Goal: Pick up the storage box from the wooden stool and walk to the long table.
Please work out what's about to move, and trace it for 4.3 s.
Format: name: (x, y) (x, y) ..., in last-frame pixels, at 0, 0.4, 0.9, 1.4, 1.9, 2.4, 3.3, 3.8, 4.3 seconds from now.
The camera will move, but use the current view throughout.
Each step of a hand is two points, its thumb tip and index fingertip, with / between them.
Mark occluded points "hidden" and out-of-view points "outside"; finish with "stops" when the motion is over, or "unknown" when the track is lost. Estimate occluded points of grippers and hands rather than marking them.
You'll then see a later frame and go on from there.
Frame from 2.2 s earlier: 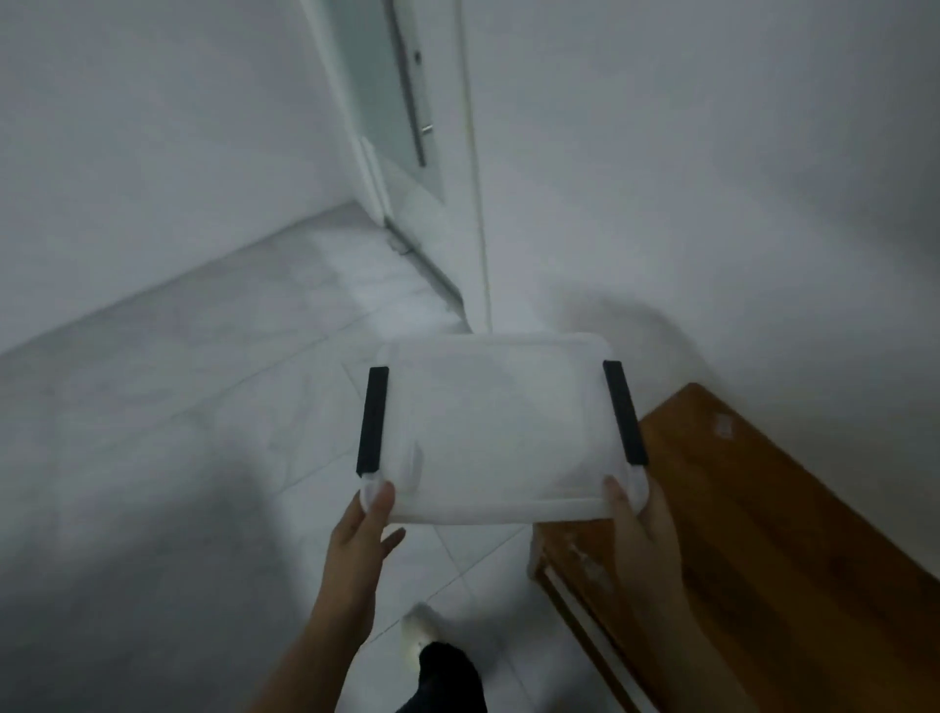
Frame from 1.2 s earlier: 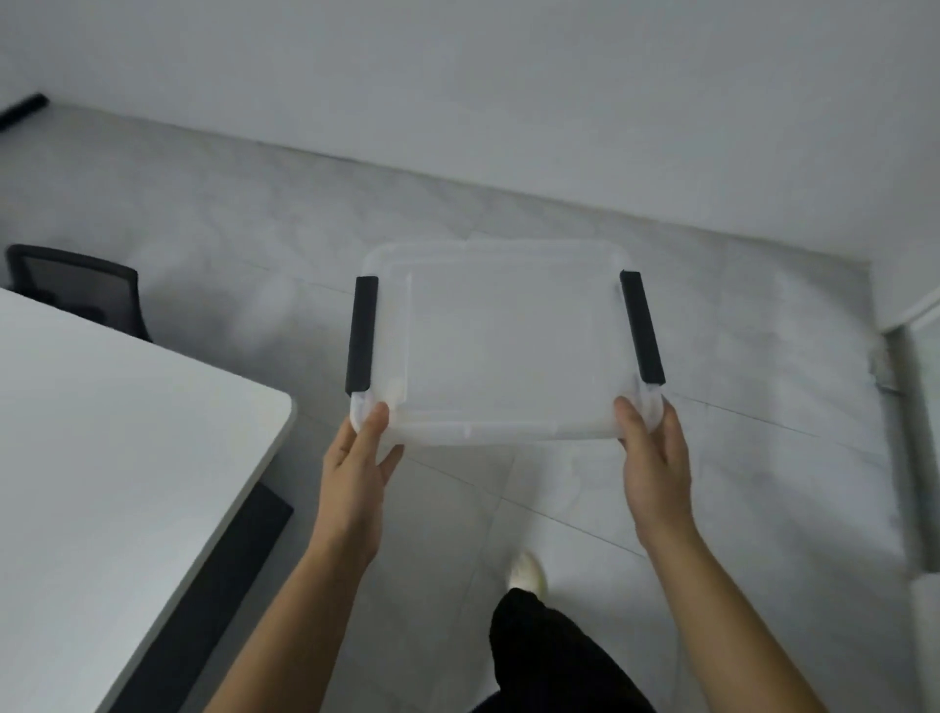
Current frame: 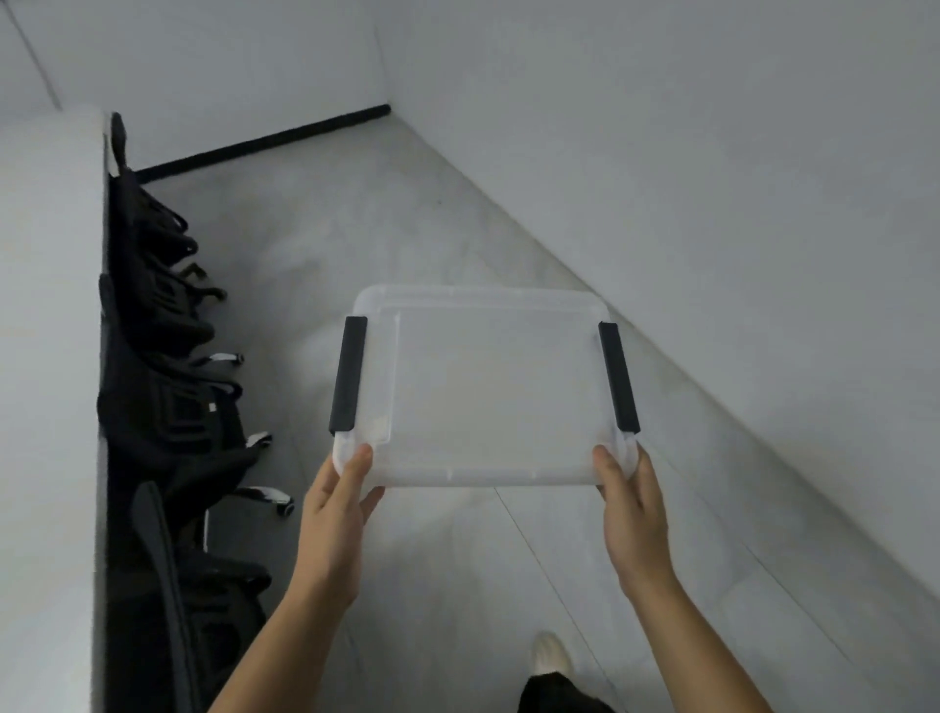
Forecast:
clear plastic storage box with black latches: (485, 393) (326, 222) (311, 105) (244, 53) (216, 18) (147, 8) (22, 46) outside outside
clear plastic box lid: (485, 384) (322, 214) (308, 98) (241, 46) (213, 12) (144, 3) (18, 42) outside outside
small white remote control: (379, 429) (257, 245) (258, 107) (208, 47) hidden hidden hidden outside hidden
left hand: (363, 451)/(373, 432) (257, 267)/(259, 263) (255, 118)/(260, 118) (207, 63)/(210, 65) (181, 29)/(184, 33) (123, 14)/(122, 17) (10, 48)/(8, 49) outside outside
right hand: (599, 447)/(607, 424) (396, 212)/(400, 210) (356, 105)/(362, 106) (286, 42)/(290, 46) (247, 9)/(253, 12) outside (46, 29)/(51, 33) outside outside

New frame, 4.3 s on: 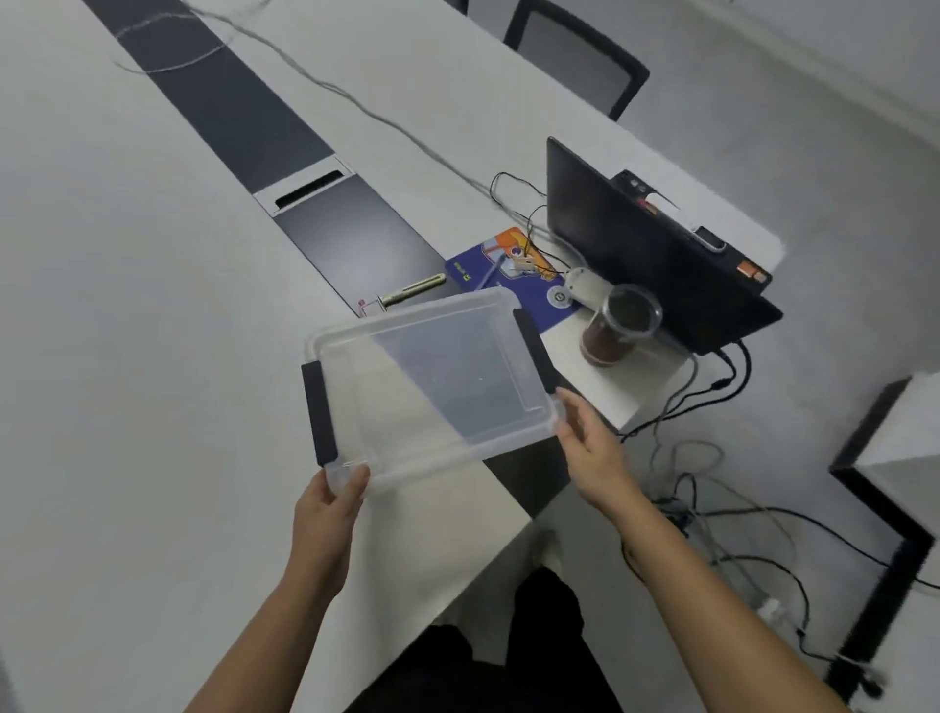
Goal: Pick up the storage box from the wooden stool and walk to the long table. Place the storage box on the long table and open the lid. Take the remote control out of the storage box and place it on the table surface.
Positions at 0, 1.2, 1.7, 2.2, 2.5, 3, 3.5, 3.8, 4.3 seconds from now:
clear plastic storage box with black latches: (433, 394) (426, 347) stops
clear plastic box lid: (432, 387) (422, 344) (421, 343) (476, 457) (494, 519) (479, 504) (488, 500) stops
small white remote control: hidden hidden hidden (360, 407) (360, 407) (360, 407) (360, 407) (359, 394) (427, 331)
left hand: (369, 464)/(369, 461) (315, 384)/(300, 390) (327, 378)/(313, 390) (376, 509)/(369, 501) (412, 584)/(404, 580) (404, 548)/(381, 533) (372, 431)/(321, 410) stops
right hand: (555, 417)/(556, 387) (526, 293)/(528, 281) (513, 297)/(514, 297) (572, 438)/(576, 425) (585, 492)/(592, 473) (546, 469)/(570, 432) (414, 385)/(411, 367) (354, 424)/(349, 390) (436, 361)/(417, 332)

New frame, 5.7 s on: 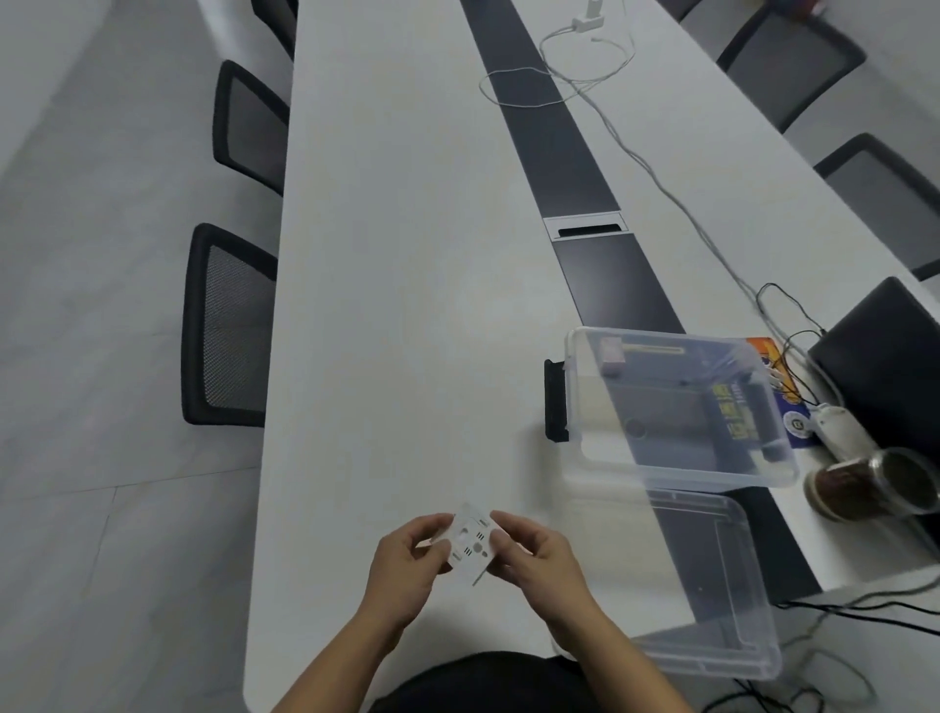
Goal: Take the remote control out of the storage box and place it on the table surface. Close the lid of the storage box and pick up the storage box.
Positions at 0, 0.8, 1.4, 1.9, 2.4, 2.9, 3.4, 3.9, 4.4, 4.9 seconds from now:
clear plastic storage box with black latches: (671, 407) (671, 407) (671, 407) (671, 407) (671, 407) (671, 407) (671, 407) (671, 407) (671, 407) (661, 447)
clear plastic box lid: (661, 576) (661, 576) (661, 576) (661, 576) (661, 576) (661, 576) (659, 583) (678, 442) (666, 399) (658, 444)
small white remote control: (468, 541) (469, 554) (440, 551) (411, 528) stops
left hand: (441, 547)/(455, 523) (457, 539)/(459, 532) (411, 557)/(422, 547) (390, 543)/(394, 522) (433, 544)/(431, 509) (610, 586)/(563, 540) (601, 570)/(549, 545) (575, 453)/(573, 438) (577, 411)/(565, 386) (577, 445)/(533, 436)
right hand: (495, 535)/(489, 521) (472, 537)/(482, 507) (451, 568)/(450, 551) (432, 538)/(432, 516) (548, 566)/(550, 545) (702, 586)/(782, 581) (743, 594)/(786, 618) (788, 477)/(811, 456) (778, 420)/(776, 402) (755, 464)/(784, 450)

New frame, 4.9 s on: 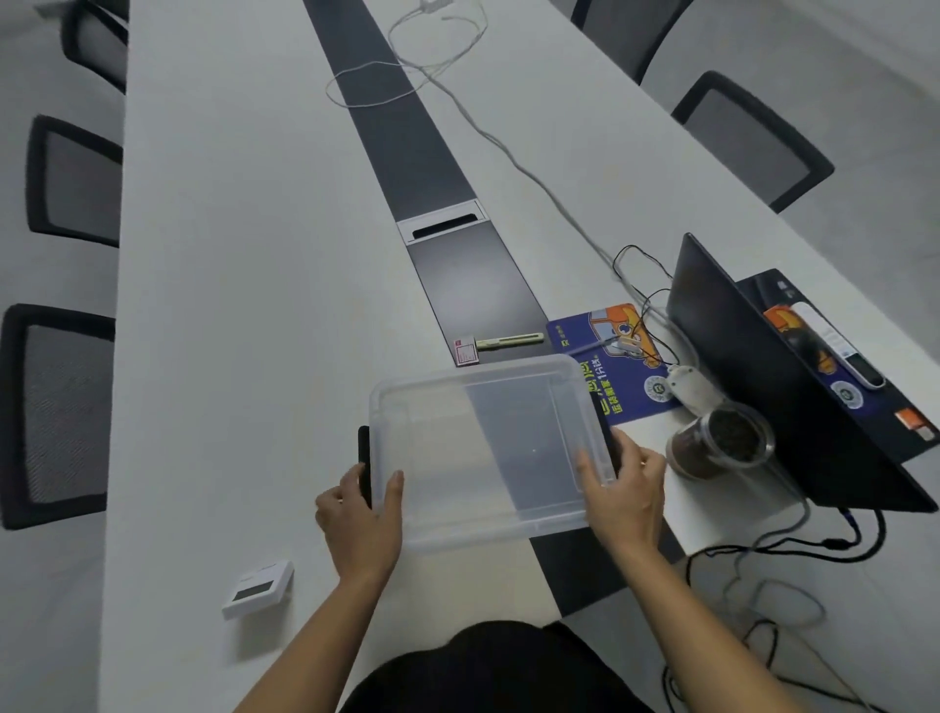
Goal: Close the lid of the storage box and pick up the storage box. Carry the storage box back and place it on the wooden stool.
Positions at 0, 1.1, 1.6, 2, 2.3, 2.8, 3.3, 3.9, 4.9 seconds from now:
clear plastic storage box with black latches: (491, 454) (482, 448) (482, 464) (354, 572) outside outside outside outside outside
clear plastic box lid: (491, 450) (482, 443) (481, 460) (351, 566) outside outside outside outside outside
left hand: (396, 473)/(364, 469) (428, 472)/(378, 464) (399, 499)/(362, 482) (260, 686)/(176, 670) outside outside outside outside outside
right hand: (581, 453)/(615, 429) (552, 449)/(590, 441) (552, 460)/(587, 436) (446, 530)/(475, 474) outside/(119, 664) outside outside outside outside

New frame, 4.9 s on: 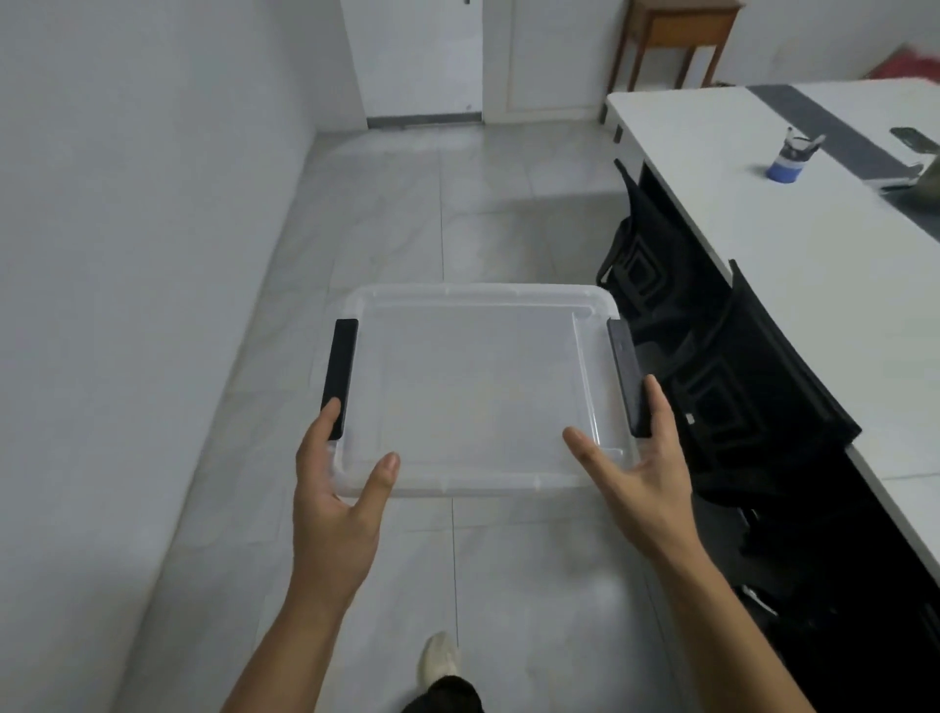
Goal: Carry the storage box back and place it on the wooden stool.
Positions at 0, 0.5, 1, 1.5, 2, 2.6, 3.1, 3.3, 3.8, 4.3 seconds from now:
clear plastic storage box with black latches: (483, 394) (557, 147) (524, 45) outside outside outside outside outside outside outside
clear plastic box lid: (483, 387) (557, 143) (524, 43) outside outside outside outside outside outside outside
left hand: (391, 457)/(337, 401) (496, 169)/(477, 133) (488, 69)/(469, 47) (540, 4)/outside outside outside outside outside outside outside
right hand: (571, 436)/(649, 371) (599, 177)/(655, 160) (558, 58)/(594, 42) (594, 12)/(629, 2) outside outside outside outside outside outside

